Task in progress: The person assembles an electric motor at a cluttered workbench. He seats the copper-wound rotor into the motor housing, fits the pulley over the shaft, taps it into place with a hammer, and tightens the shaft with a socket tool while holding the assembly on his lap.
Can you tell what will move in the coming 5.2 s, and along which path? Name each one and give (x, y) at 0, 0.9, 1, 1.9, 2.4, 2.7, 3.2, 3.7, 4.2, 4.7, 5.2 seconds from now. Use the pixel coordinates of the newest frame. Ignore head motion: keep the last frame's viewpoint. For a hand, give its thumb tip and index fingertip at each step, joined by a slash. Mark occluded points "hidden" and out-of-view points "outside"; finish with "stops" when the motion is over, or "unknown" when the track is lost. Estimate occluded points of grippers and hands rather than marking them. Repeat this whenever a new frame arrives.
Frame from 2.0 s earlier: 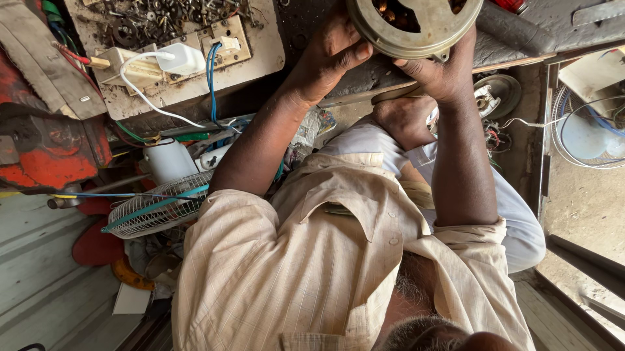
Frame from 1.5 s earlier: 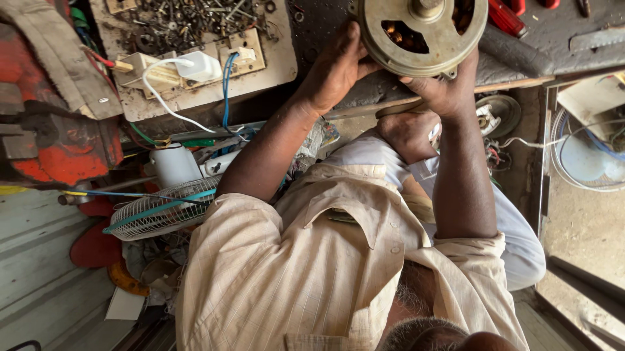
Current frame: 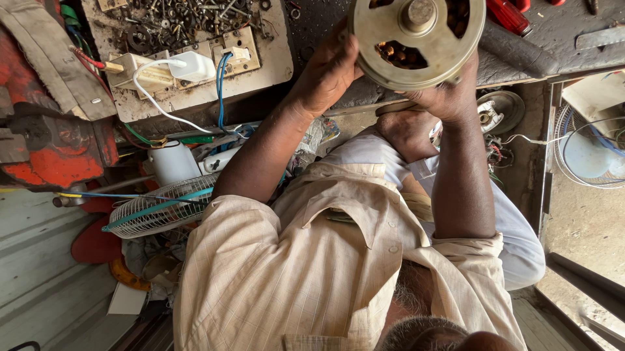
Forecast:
beige slotted motor housing cover: (418, 27) (423, 22) (427, 22) (421, 30) (421, 30) (426, 29) (422, 33) (421, 34) (411, 41) (410, 33) (420, 27)
bright copper-wound rotor with shaft: (402, 53) (420, 50) (446, 43) (402, 54) (407, 56) (425, 56) (450, 46) (453, 46) (439, 58) (440, 48) (449, 41)
left hand: (350, 48)/(371, 10) (367, 92)/(380, 18) (357, 80)/(380, 19) (329, 32)/(379, 26) (332, 31)/(372, 20) (348, 53)/(375, 29) (340, 48)/(373, 25) (342, 48)/(368, 22) (377, 101)/(340, 6) (386, 115)/outside (395, 105)/outside
right hand: (399, 90)/(419, 32) (399, 88)/(428, 28) (402, 87)/(432, 25) (401, 93)/(427, 28) (401, 93)/(430, 29) (403, 92)/(433, 25) (406, 97)/(436, 23) (406, 101)/(438, 24) (402, 108)/(434, 31) (400, 98)/(438, 23) (408, 93)/(442, 20)

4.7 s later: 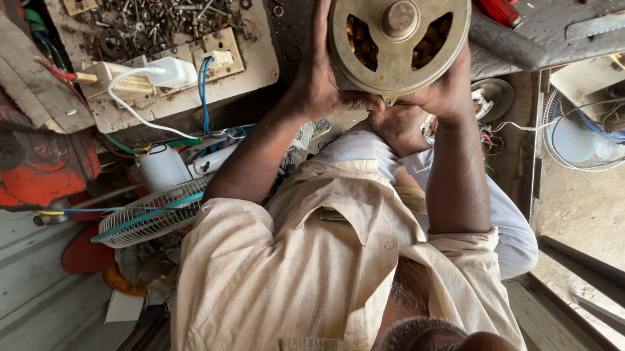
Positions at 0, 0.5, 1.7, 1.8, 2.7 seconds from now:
beige slotted motor housing cover: (398, 29) (409, 22) (423, 32) (422, 33) (434, 15)
bright copper-wound rotor with shaft: (430, 44) (439, 37) (452, 51) (451, 51) (397, 57)
left hand: (377, 114)/outside (385, 104)/outside (393, 109)/outside (393, 111)/outside (399, 94)/outside
right hand: (391, 96)/(427, 17) (398, 91)/(431, 14) (409, 112)/(462, 24) (408, 114)/(461, 24) (410, 81)/(454, 17)

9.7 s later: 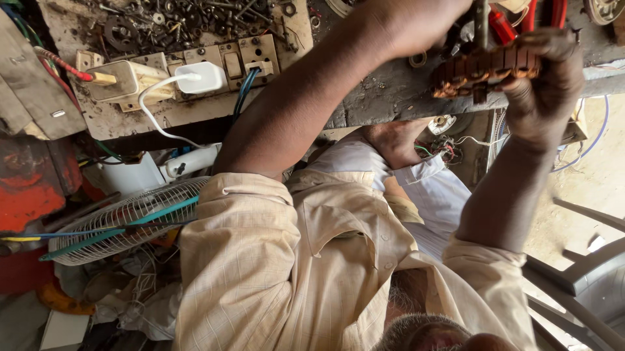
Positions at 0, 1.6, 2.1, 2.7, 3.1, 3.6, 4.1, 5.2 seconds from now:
bright copper-wound rotor with shaft: (484, 72) (444, 87) (444, 89) (442, 89) (443, 85) (437, 104) (441, 116) (429, 90)
right hand: (508, 89)/(528, 50) (466, 103)/(482, 71) (467, 105)/(483, 71) (466, 107)/(479, 73) (463, 102)/(477, 69) (464, 128)/(475, 109) (467, 135)/(478, 117) (451, 110)/(464, 83)

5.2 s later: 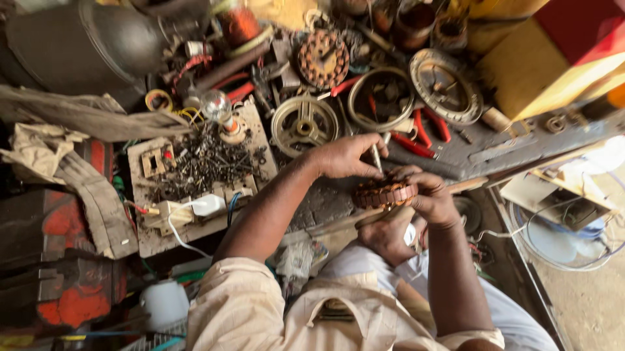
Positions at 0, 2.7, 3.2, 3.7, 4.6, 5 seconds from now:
bright copper-wound rotor with shaft: (385, 193) (356, 183) stops
dark copper-wound rotor with shaft: (323, 59) hidden hidden hidden (363, 102) (364, 106)
grey metal motor ring: (381, 98) (381, 98) (381, 98) (381, 98) (397, 86) (341, 111)
right hand: (410, 204)/(408, 183) (372, 205)/(379, 175) (372, 208)/(378, 179) (388, 151)/(391, 133) (411, 122)/(415, 113) (356, 160)/(363, 146)

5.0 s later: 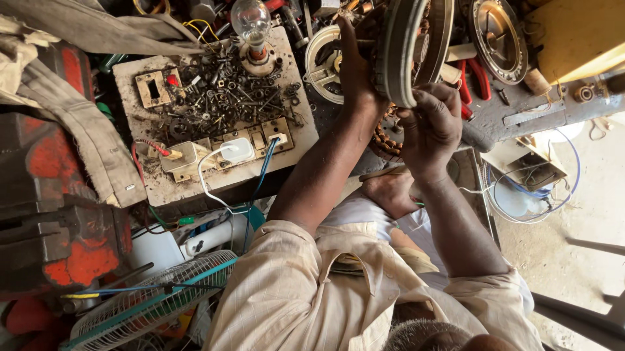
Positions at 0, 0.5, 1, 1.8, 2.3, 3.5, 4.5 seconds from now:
dark copper-wound rotor with shaft: (398, 47) (408, 64) (423, 64) (467, 95) (414, 71) (443, 237) (439, 187)
grey metal motor ring: (414, 49) (417, 61) (448, 60) (514, 100) (545, 125) (522, 200) (562, 223)
left hand: (340, 27)/(383, 13) (343, 33)/(398, 30) (366, 29)/(415, 11) (457, 157)/(445, 54) (400, 131)/(374, 38) (421, 273)/(438, 185) (388, 146)/(448, 160)
right hand: (400, 110)/(414, 94) (374, 140)/(455, 52) (406, 125)/(484, 49) (511, 147)/(487, 99) (555, 180)/(537, 104) (518, 239)/(518, 194) (490, 242)/(555, 222)

